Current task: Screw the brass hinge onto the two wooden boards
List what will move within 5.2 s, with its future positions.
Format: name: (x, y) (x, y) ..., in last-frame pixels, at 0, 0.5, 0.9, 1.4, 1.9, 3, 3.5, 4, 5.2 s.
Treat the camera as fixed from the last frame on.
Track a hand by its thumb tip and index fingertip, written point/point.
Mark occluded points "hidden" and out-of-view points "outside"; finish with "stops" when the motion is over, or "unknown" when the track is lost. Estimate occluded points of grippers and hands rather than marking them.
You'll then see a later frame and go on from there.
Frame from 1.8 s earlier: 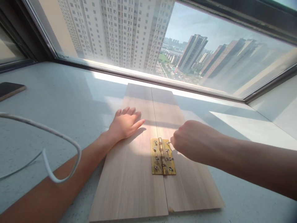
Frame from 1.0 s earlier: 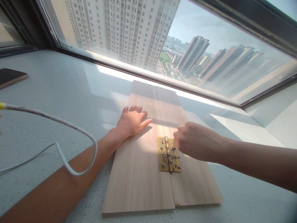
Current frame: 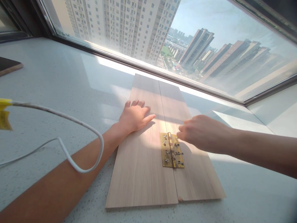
pair of wooden boards joined by a brass hinge: (165, 136) (165, 136) (165, 136) (165, 136) (165, 136) (165, 136) (165, 136) (172, 143) (204, 152)
black-handled screwdriver: (182, 137) (181, 137) (183, 137) (187, 132) (191, 134) (196, 128) (214, 141) hidden (221, 157)
left hand: (154, 115)/(150, 112) (154, 115)/(149, 112) (154, 115)/(149, 112) (154, 115)/(149, 112) (153, 115)/(149, 112) (153, 115)/(150, 111) (136, 116)/(127, 103) (146, 115)/(141, 101) (276, 141)/(256, 122)
right hand: (191, 136)/(192, 142) (189, 135)/(192, 141) (187, 135)/(191, 143) (185, 131)/(185, 135) (187, 137)/(190, 134) (191, 119)/(187, 118) (202, 133)/(199, 131) (211, 140)/(201, 136) (216, 141)/(204, 138)

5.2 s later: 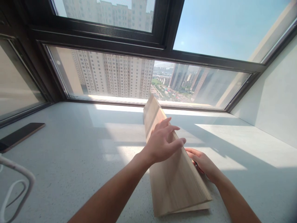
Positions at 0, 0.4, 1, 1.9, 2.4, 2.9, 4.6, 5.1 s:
pair of wooden boards joined by a brass hinge: (172, 161) (172, 160) (171, 157) (152, 152) (148, 157) (168, 159) (175, 156) (177, 155)
black-handled screwdriver: (197, 165) (201, 164) (209, 162) (155, 176) (170, 170) hidden hidden hidden
left hand: (185, 140)/(182, 130) (170, 135)/(165, 124) (157, 209)/(152, 153) (129, 139)/(139, 131) (133, 141)/(136, 131) (162, 146)/(154, 128) (162, 203)/(153, 167) (171, 202)/(155, 167)

